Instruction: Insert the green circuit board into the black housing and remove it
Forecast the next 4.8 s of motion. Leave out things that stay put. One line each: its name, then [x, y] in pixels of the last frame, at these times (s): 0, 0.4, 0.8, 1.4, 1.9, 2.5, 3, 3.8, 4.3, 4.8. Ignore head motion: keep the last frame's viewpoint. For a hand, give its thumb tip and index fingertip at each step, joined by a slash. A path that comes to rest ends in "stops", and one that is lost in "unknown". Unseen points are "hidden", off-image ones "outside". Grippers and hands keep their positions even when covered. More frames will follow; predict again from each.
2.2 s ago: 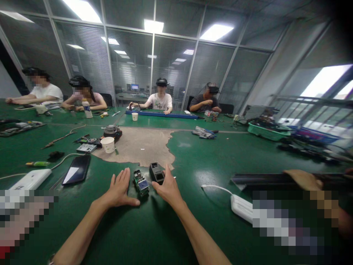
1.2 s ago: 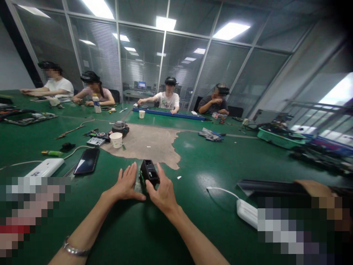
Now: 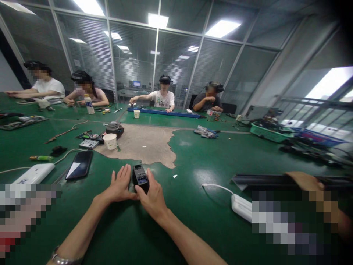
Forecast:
black plastic housing: [141, 178] [157, 168] [159, 175] [157, 171] [140, 174] [140, 179] [146, 166] [159, 174] [158, 172] [141, 173]
right hand: [138, 187]/[147, 168] [157, 175]/[165, 159] [158, 185]/[166, 168] [158, 180]/[167, 163] [141, 186]/[148, 166] [139, 194]/[149, 171] [146, 177]/[156, 159] [157, 184]/[168, 167] [158, 180]/[166, 164] [142, 183]/[150, 164]

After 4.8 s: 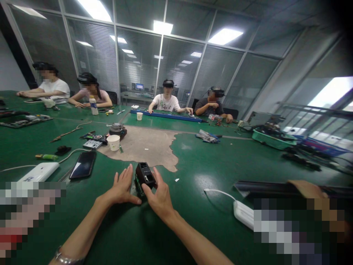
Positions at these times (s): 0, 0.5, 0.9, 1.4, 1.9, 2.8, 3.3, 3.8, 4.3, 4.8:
black plastic housing: [145, 175] [142, 181] [142, 182] [159, 171] [161, 179] [146, 175] [143, 182] [145, 179] [162, 175] [162, 177]
right hand: [145, 186]/[154, 167] [142, 194]/[151, 172] [142, 193]/[150, 172] [160, 180]/[168, 164] [161, 189]/[169, 173] [145, 184]/[152, 165] [142, 195]/[150, 172] [143, 190]/[151, 170] [161, 183]/[169, 168] [160, 188]/[171, 171]

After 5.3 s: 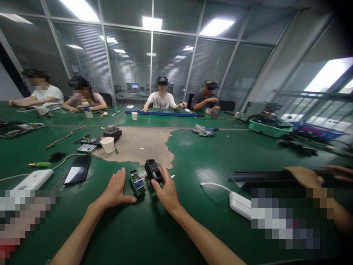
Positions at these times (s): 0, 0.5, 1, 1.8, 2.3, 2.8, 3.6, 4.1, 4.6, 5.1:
black plastic housing: [154, 172] [135, 177] [136, 181] [152, 171] [153, 176] [143, 172] [134, 183] [135, 176] [152, 175] [153, 177]
right hand: [154, 180]/[162, 164] [134, 187]/[140, 164] [135, 194]/[140, 172] [151, 179]/[158, 164] [150, 187]/[162, 169] [143, 183]/[151, 164] [132, 198]/[141, 174] [133, 190]/[142, 169] [152, 183]/[160, 167] [151, 187]/[163, 169]

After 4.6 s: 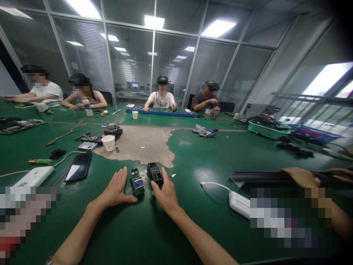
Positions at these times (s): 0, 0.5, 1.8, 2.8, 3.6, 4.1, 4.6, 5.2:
black plastic housing: [154, 174] [155, 176] [137, 181] [156, 176] [146, 171] [136, 178] [136, 181] [144, 168]
right hand: [154, 182]/[162, 166] [153, 186]/[165, 168] [134, 195]/[144, 170] [155, 184]/[163, 167] [146, 182]/[155, 162] [135, 188]/[143, 166] [134, 192]/[143, 168] [145, 175]/[153, 158]

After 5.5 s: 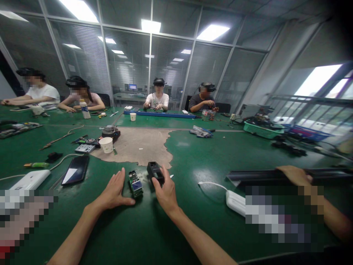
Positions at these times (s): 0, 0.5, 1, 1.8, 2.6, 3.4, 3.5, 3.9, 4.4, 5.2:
black plastic housing: [155, 173] [155, 177] [140, 173] [135, 183] [144, 167] [154, 179] [155, 179] [154, 175] [134, 177] [135, 183]
right hand: [156, 178]/[163, 164] [153, 187]/[163, 170] [140, 182]/[148, 163] [133, 196]/[143, 172] [143, 179]/[153, 161] [153, 190]/[162, 171] [153, 190]/[163, 171] [152, 184]/[160, 168] [133, 189]/[141, 167] [134, 197]/[141, 173]

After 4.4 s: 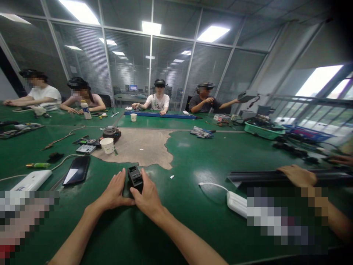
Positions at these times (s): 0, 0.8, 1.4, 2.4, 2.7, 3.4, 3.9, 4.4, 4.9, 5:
black plastic housing: [135, 177] [136, 184] [143, 171] [157, 179] [139, 177] [134, 185] [134, 182] [156, 174] [159, 179] [159, 179]
right hand: [134, 189]/[141, 167] [135, 197]/[142, 174] [140, 183]/[150, 163] [156, 188]/[165, 171] [137, 189]/[146, 167] [133, 201]/[141, 176] [133, 196]/[143, 173] [154, 182]/[163, 166] [156, 189]/[167, 171] [157, 189]/[167, 171]

